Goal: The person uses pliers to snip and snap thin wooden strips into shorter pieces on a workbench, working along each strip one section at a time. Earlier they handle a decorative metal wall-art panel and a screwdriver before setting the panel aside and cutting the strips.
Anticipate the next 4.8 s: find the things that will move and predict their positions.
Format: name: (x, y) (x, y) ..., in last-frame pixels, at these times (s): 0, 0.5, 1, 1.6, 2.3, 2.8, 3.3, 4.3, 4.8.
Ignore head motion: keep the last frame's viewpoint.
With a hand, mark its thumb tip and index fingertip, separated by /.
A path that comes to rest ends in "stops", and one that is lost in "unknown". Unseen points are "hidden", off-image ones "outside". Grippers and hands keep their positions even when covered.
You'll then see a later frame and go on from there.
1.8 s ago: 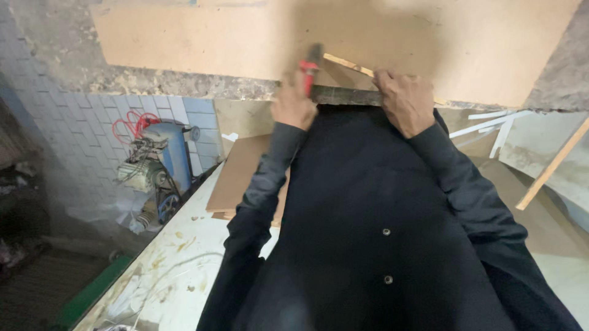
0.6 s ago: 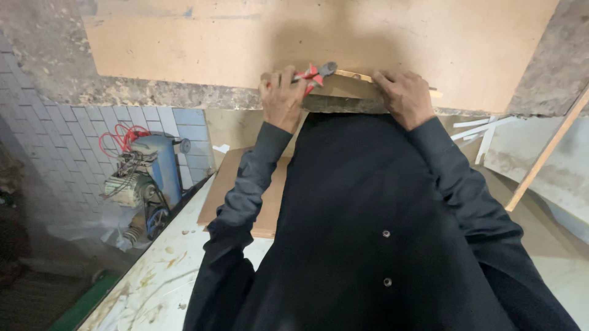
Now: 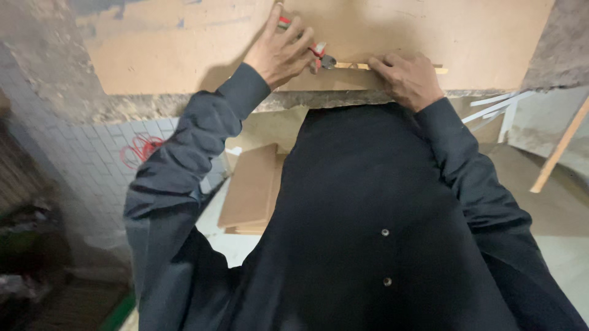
red-handled cutting pliers: (314, 54) (322, 52) (330, 51) (332, 49) (333, 49) (326, 52) (328, 48) (320, 55) (316, 54)
short pale wooden strip: (387, 68) (395, 70) (401, 74) (392, 72) stops
left hand: (301, 62)/(303, 50) (309, 51)/(310, 38) (314, 49)/(311, 38) (319, 43)/(329, 22) (321, 31)/(325, 18) (311, 45)/(305, 32) (313, 35)/(313, 25) (303, 49)/(297, 44) (302, 54)/(293, 46)

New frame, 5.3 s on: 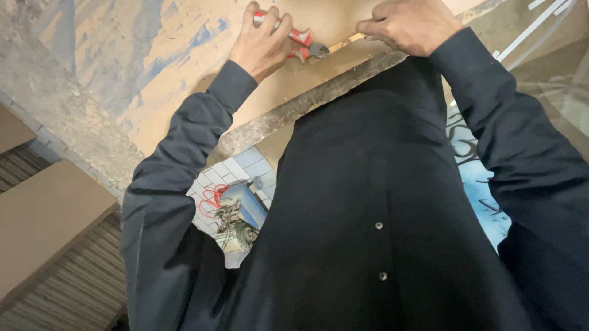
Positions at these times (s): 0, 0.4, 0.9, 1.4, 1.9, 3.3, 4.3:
red-handled cutting pliers: (301, 45) (299, 45) (298, 47) (293, 56) (290, 46) (286, 44) outside
short pale wooden strip: (379, 28) (379, 29) (379, 28) (383, 46) (385, 27) outside outside
left hand: (284, 48)/(276, 43) (277, 47)/(271, 45) (279, 51)/(274, 48) (284, 89)/(280, 66) (297, 74)/(284, 60) (293, 62)/(255, 36) (554, 21)/outside
right hand: (382, 30)/(361, 25) (380, 31)/(358, 23) (380, 31)/(360, 24) (376, 52)/(367, 37) (377, 34)/(368, 12) (499, 17)/outside outside

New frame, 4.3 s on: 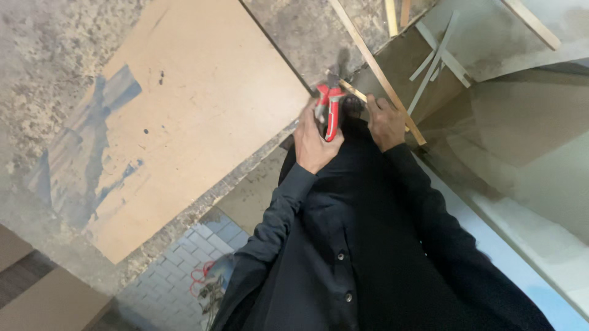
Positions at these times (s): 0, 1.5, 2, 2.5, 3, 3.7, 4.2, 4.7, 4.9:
red-handled cutting pliers: (329, 97) (338, 114) (334, 101) (335, 97) (338, 97) (333, 100) (289, 129) (279, 145) (266, 163)
short pale wooden strip: (368, 100) (366, 95) (367, 90) (367, 90) (369, 90) (369, 90) outside outside outside
left hand: (337, 133)/(319, 106) (345, 122)/(321, 110) (347, 124)/(325, 112) (345, 118)/(318, 105) (345, 119)/(321, 106) (344, 123)/(322, 112) (315, 143)/(291, 142) (304, 159)/(282, 159) (295, 171)/(272, 172)
right hand: (370, 107)/(368, 95) (378, 104)/(366, 87) (379, 99)/(366, 83) (377, 102)/(366, 85) (377, 99)/(366, 82) (378, 98)/(367, 81) (409, 10)/outside (365, 13)/outside (323, 89)/(313, 60)

